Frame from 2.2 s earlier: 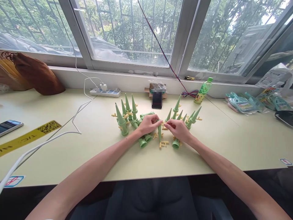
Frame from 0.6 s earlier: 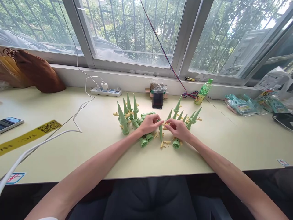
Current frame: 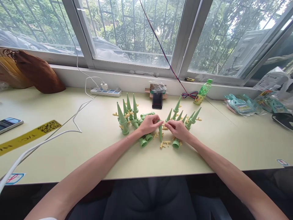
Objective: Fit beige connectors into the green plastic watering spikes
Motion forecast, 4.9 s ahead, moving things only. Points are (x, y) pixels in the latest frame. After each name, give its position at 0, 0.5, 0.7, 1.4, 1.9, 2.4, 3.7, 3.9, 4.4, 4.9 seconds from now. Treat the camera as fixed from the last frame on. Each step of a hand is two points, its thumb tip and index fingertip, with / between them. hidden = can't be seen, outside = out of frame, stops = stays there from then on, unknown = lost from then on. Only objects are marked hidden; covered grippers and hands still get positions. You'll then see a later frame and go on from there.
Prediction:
green plastic watering spike: (160, 131) (161, 131) (161, 131) (161, 131) (161, 131) (160, 131) (161, 131) (161, 131) (161, 132) (163, 123)
left hand: (165, 122)/(160, 125) (165, 122)/(159, 125) (164, 122)/(159, 124) (164, 122)/(159, 124) (164, 122)/(159, 125) (164, 122)/(159, 125) (164, 122)/(159, 125) (164, 122)/(159, 125) (164, 122)/(160, 125) (163, 126)/(166, 121)

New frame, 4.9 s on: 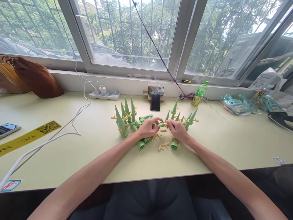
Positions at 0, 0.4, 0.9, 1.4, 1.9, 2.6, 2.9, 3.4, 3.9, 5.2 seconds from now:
green plastic watering spike: (161, 125) (160, 122) (168, 102) (170, 108) stops
green plastic watering spike: hidden hidden (161, 127) (161, 127) (159, 125) (156, 122) (155, 123) (156, 123) (156, 117) (157, 122)
beige valve connector: (166, 125) (166, 123) hidden hidden hidden hidden hidden hidden hidden (167, 109)
beige valve connector: (163, 130) (163, 130) (163, 130) (163, 130) (163, 130) (163, 130) (163, 130) (163, 130) (163, 130) (162, 123)
left hand: (162, 128)/(164, 122) (162, 126)/(163, 125) (169, 107)/(163, 112) (168, 111)/(162, 115) (168, 115)/(165, 113) (157, 125)/(156, 123) (157, 127)/(156, 121) (156, 127)/(157, 123) (158, 121)/(157, 116) (162, 124)/(160, 118)
right hand: (167, 121)/(169, 129) (167, 119)/(166, 127) (163, 123)/(163, 133) (162, 124)/(162, 133) (162, 123)/(164, 132) (164, 124)/(166, 132) (165, 124)/(169, 132) (164, 126)/(164, 128) (164, 130)/(162, 130) (165, 125)/(163, 125)

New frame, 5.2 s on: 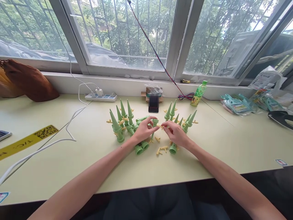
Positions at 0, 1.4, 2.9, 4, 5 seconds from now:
left hand: (160, 127)/(158, 120) (163, 134)/(162, 123) stops

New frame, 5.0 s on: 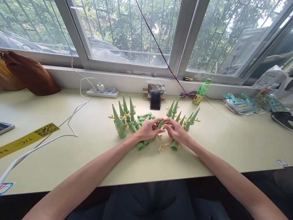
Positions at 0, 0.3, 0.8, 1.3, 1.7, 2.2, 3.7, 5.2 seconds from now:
green plastic watering spike: (160, 126) (160, 126) (160, 129) (159, 130) (159, 130) (160, 128) (166, 124) (166, 125)
left hand: (165, 131)/(166, 120) (165, 129)/(166, 120) (164, 127)/(166, 121) (163, 126)/(164, 126) (164, 125)/(164, 122) (164, 125)/(163, 121) (164, 126)/(162, 128) (163, 122)/(160, 122)
right hand: (165, 125)/(163, 123) (165, 125)/(163, 123) (165, 125)/(163, 123) (165, 125)/(162, 124) (165, 124)/(162, 122) (166, 123)/(163, 119) (164, 127)/(164, 125) (161, 132)/(160, 122)

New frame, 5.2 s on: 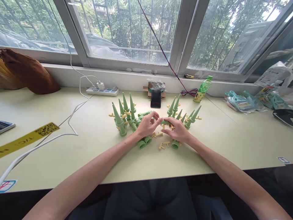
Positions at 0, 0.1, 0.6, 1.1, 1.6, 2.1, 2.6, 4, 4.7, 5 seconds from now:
green plastic watering spike: (171, 108) (171, 108) (171, 108) (171, 108) (171, 108) (171, 108) (171, 108) (147, 110) (148, 112) hidden
green plastic watering spike: (166, 123) (166, 123) (163, 116) (163, 115) (163, 117) (162, 118) (162, 120) (157, 117) (158, 118) (156, 114)
beige valve connector: (163, 126) (163, 126) (164, 121) (166, 121) (164, 124) (164, 125) (165, 126) (161, 119) (163, 120) (161, 117)
left hand: (163, 120)/(160, 120) (163, 120)/(161, 121) (161, 117)/(161, 116) (162, 120)/(162, 121) (163, 122)/(160, 123) (163, 126)/(162, 125) (162, 127)/(162, 124) (159, 125)/(157, 122) (161, 125)/(159, 123) (160, 122)/(157, 121)
right hand: (162, 130)/(161, 120) (162, 131)/(160, 120) (166, 122)/(165, 117) (166, 123)/(163, 121) (165, 125)/(163, 126) (166, 125)/(165, 128) (165, 126)/(166, 128) (154, 114)/(150, 111) (156, 117)/(155, 118) (160, 119)/(156, 121)

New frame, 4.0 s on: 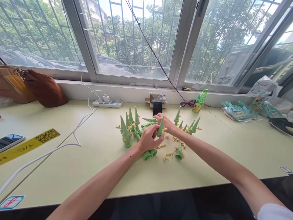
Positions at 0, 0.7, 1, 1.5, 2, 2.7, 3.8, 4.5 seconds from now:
left hand: (163, 135)/(161, 132) (165, 136)/(163, 133) (164, 133)/(161, 131) (164, 131)/(160, 130) (164, 132)/(164, 127) (164, 132)/(167, 127) (165, 132)/(165, 132) (163, 131)/(163, 136)
right hand: (157, 124)/(153, 121) (160, 128)/(159, 128) (163, 129)/(159, 132) (168, 127)/(163, 125) (166, 128)/(170, 134) (166, 128)/(169, 134) (166, 130)/(171, 136) (163, 132)/(172, 137)

